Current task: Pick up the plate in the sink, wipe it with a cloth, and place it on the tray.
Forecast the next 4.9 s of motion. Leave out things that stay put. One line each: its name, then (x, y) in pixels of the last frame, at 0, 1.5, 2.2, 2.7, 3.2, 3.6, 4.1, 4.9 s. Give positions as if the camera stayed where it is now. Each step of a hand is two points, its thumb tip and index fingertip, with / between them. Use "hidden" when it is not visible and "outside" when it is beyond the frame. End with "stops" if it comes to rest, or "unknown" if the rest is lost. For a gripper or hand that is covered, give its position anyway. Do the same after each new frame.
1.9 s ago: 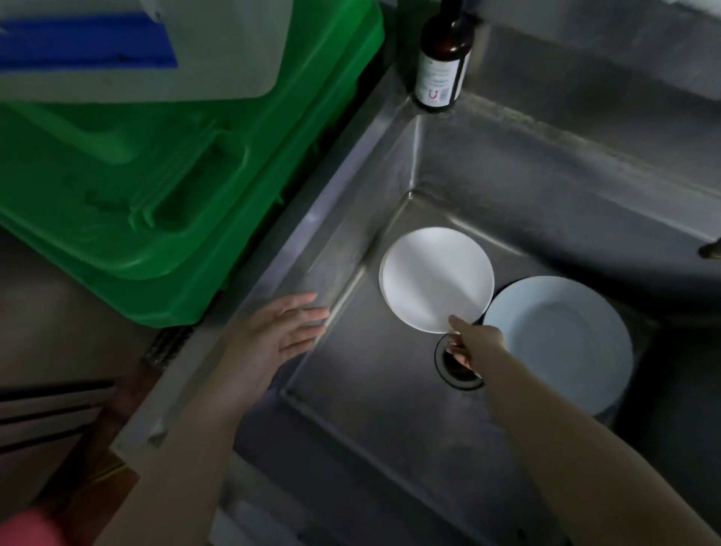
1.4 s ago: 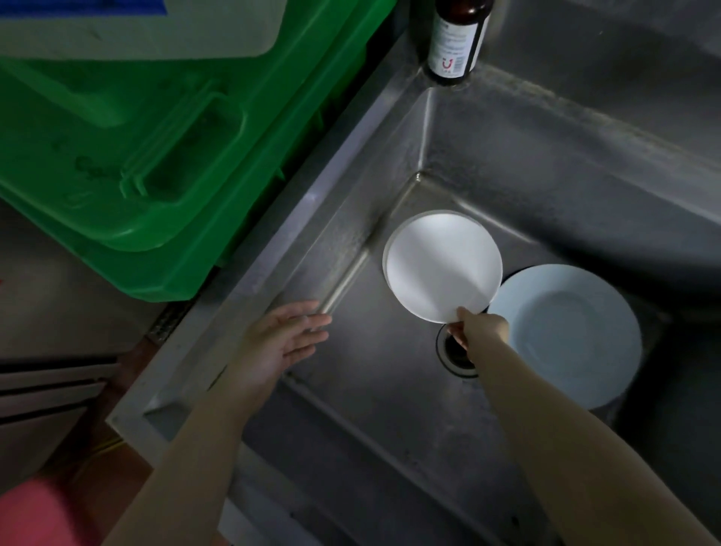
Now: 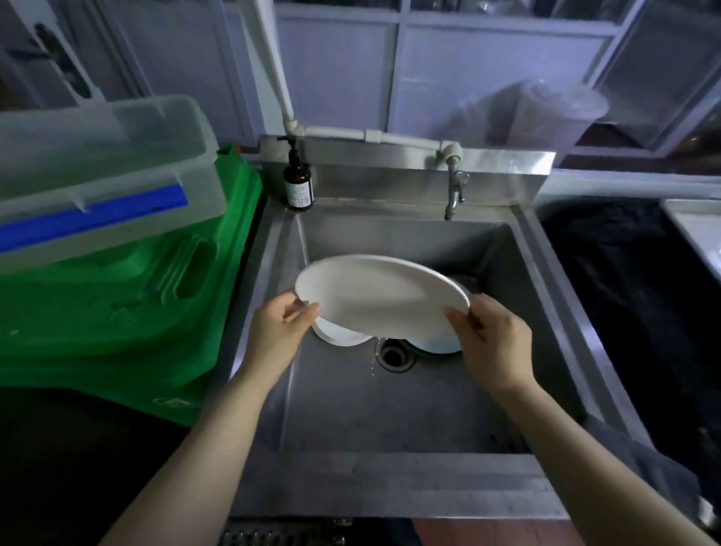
white plate: (382, 296) (576, 339) (536, 383) (531, 360) (578, 329) (505, 253) (503, 247) (516, 295)
dark grey cloth: (644, 467) (644, 467) (630, 478) (634, 462) (668, 317) (593, 327) (615, 292) (569, 242)
left hand: (317, 306)/(318, 299) (531, 344)/(514, 359) (512, 426)/(515, 393) (507, 408)/(519, 365) (542, 385)/(547, 329) (498, 329)/(485, 274) (498, 325)/(487, 265) (495, 376)/(500, 314)
right hand: (452, 309)/(458, 319) (638, 331)/(636, 354) (590, 465)/(581, 407) (611, 460)/(594, 411) (630, 340)/(636, 297) (582, 359)/(562, 306) (601, 322)/(564, 271) (559, 272)/(540, 213)

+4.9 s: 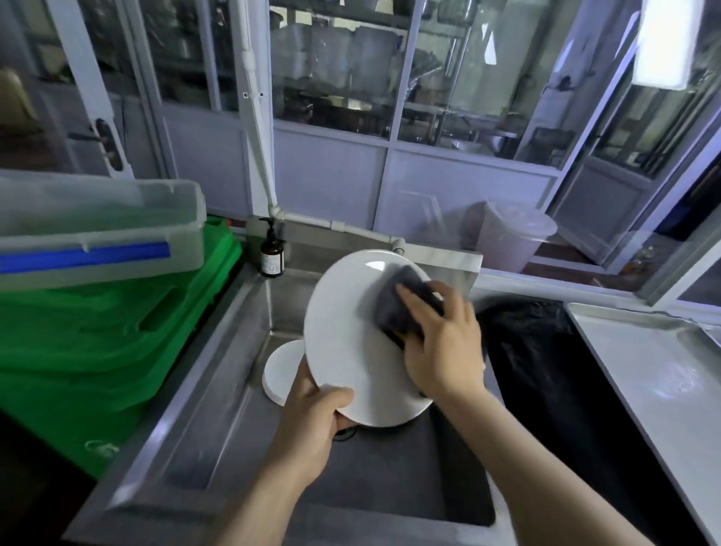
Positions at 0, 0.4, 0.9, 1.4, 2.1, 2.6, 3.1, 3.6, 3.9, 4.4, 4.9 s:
white plate: (373, 338) (375, 336) (366, 336) (365, 327) (310, 291) (321, 282) (335, 300) (375, 255) (392, 242) (378, 223) (346, 203)
dark grey cloth: (406, 304) (341, 327) (309, 351) (320, 306) (361, 323) (406, 297) (367, 282) (410, 259) (422, 281) (436, 293) (434, 281)
left hand: (351, 397)/(353, 347) (345, 400)/(354, 333) (335, 397)/(342, 341) (343, 395)/(356, 343) (273, 312)/(299, 297) (278, 315)/(295, 298) (308, 331)/(315, 311) (340, 293)/(352, 258) (328, 263)/(362, 230) (270, 212)/(315, 221) (325, 240)/(335, 214)
right hand: (415, 329)/(401, 286) (353, 348)/(329, 304) (324, 368)/(300, 325) (337, 330)/(317, 286) (387, 343)/(348, 309) (424, 322)/(393, 282) (381, 296)/(358, 259) (416, 245)/(429, 207) (462, 186)/(395, 212) (443, 224)/(425, 225) (428, 263)/(432, 257)

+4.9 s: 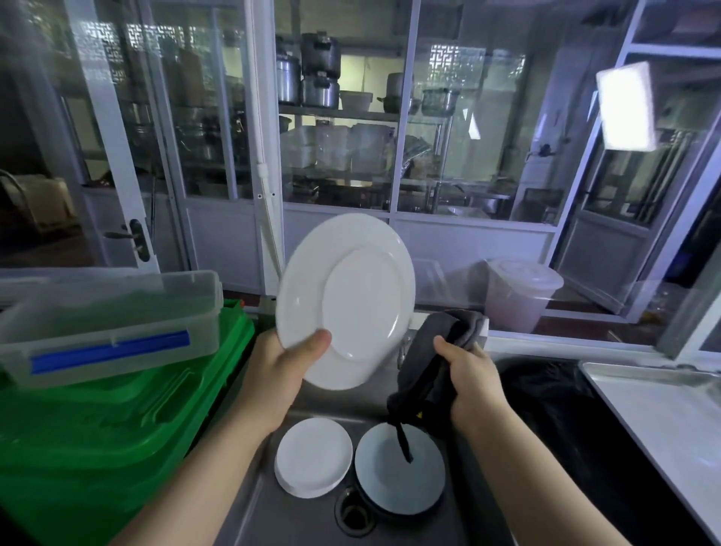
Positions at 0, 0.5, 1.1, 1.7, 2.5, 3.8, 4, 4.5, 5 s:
white plate: (346, 302) (354, 324) (347, 331) (336, 282) (367, 283) (380, 273) (374, 278) (412, 298) (412, 313)
dark grey cloth: (430, 366) (360, 288) (342, 300) (350, 309) (417, 262) (403, 330) (449, 315) (458, 396) (493, 395)
left hand: (329, 336)/(337, 311) (358, 349)/(345, 359) (343, 354)/(340, 362) (320, 305)/(333, 286) (343, 300)/(353, 280) (361, 299)/(366, 282) (354, 302)/(357, 284) (375, 319)/(385, 296) (339, 273)/(362, 282)
right hand: (428, 341)/(430, 335) (370, 317)/(352, 262) (349, 325)/(335, 279) (374, 333)/(340, 282) (438, 292)/(407, 238) (423, 363)/(404, 299) (459, 343)/(449, 288) (471, 307)/(463, 304) (478, 293)/(466, 296)

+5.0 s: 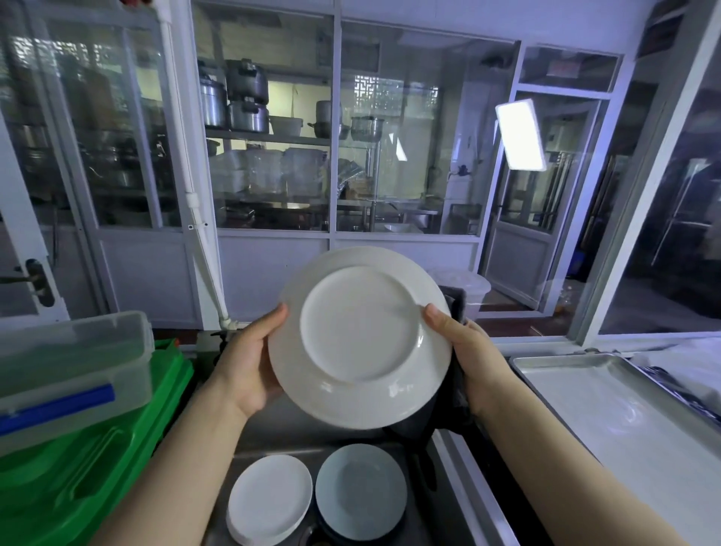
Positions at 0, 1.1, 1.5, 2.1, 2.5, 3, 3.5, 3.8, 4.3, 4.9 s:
white plate: (359, 337) (346, 292) (346, 307) (384, 325) (377, 335) (367, 336) (350, 331) (374, 341) (412, 378) (362, 361)
dark grey cloth: (439, 405) (369, 362) (420, 329) (404, 381) (399, 412) (407, 429) (424, 415) (384, 401) (395, 341) (371, 384)
left hand: (284, 305)/(309, 312) (327, 318)/(327, 300) (328, 332)/(325, 315) (373, 377)/(355, 401) (356, 397)/(394, 356) (301, 341)/(326, 336) (327, 395)/(339, 350) (369, 393)/(364, 354) (389, 437)/(400, 390) (352, 421)/(350, 370)
right hand: (417, 312)/(407, 315) (356, 375)/(364, 325) (407, 335)/(414, 299) (411, 332)/(407, 348) (398, 355)/(395, 335) (418, 357)/(416, 345) (434, 386)/(434, 377) (390, 432)/(379, 388) (402, 372)/(393, 328) (382, 423)/(362, 372)

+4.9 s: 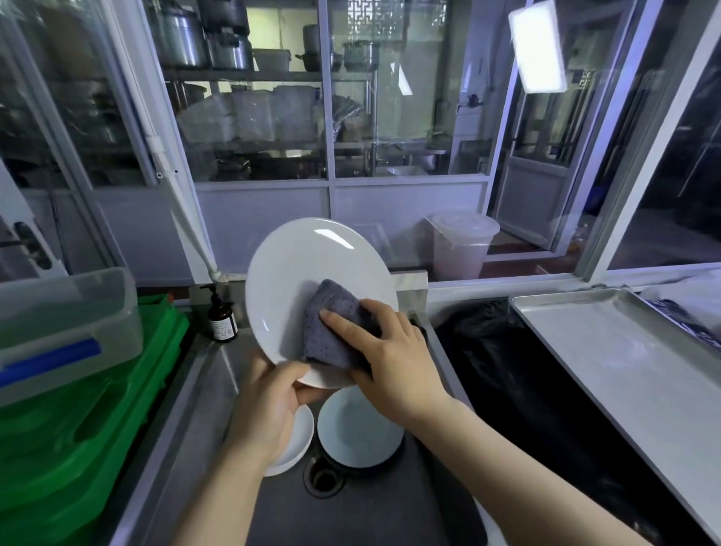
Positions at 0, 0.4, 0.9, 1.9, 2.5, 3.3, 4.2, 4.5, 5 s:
white plate: (322, 303) (332, 301) (371, 388) (444, 436) (574, 378) (608, 327) (597, 326) stops
dark grey cloth: (337, 326) (342, 365) (482, 408) (504, 537) stops
left hand: (312, 364)/(309, 312) (294, 330)/(319, 330) (335, 393)/(345, 381) (407, 423)/(413, 417) (535, 364)/(530, 356) (546, 338)/(548, 328) (543, 338)/(547, 330) (505, 341)/(513, 333) (310, 407)/(322, 393)
right hand: (348, 364)/(325, 314) (366, 375)/(327, 351) (494, 436)/(473, 391) (506, 475)/(501, 437) (629, 422)/(628, 391) (626, 354)/(636, 342) (605, 348)/(596, 347) (564, 350)/(549, 350) (400, 399)/(392, 400)

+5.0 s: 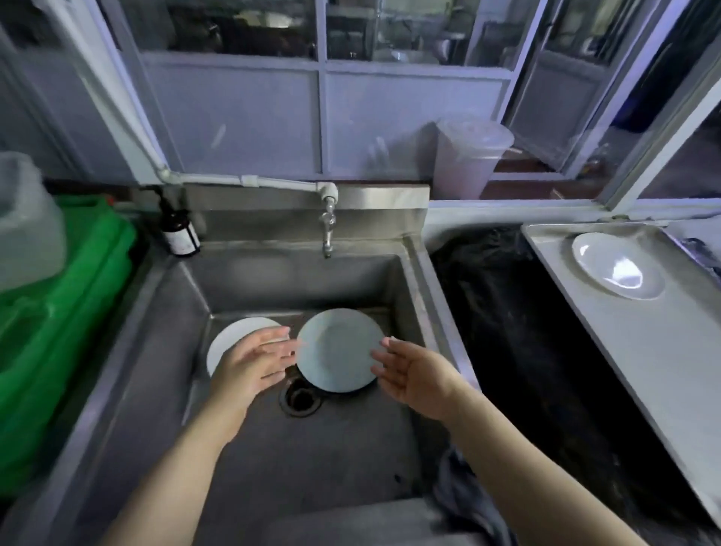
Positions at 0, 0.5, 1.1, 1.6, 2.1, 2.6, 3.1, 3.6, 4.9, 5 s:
white plate: (242, 347) (242, 347) (242, 347) (253, 351) (260, 359) (231, 380) (203, 368) (209, 366) (253, 372) (260, 381)
left hand: (274, 352)/(290, 335) (171, 401)/(175, 391) (172, 467)/(173, 450) (175, 466)/(177, 451) (180, 459)/(180, 452) (171, 434)/(176, 427) (121, 416)/(133, 417) (84, 403)/(104, 389) (158, 393)/(174, 395) (174, 402)/(178, 395)
right hand: (385, 344)/(376, 344) (302, 390)/(309, 381) (268, 375)/(276, 382) (274, 379)/(276, 375) (291, 381)/(286, 376) (278, 393)/(270, 385) (262, 391)/(250, 382) (266, 389)/(248, 383) (318, 428)/(300, 425) (330, 430)/(314, 420)

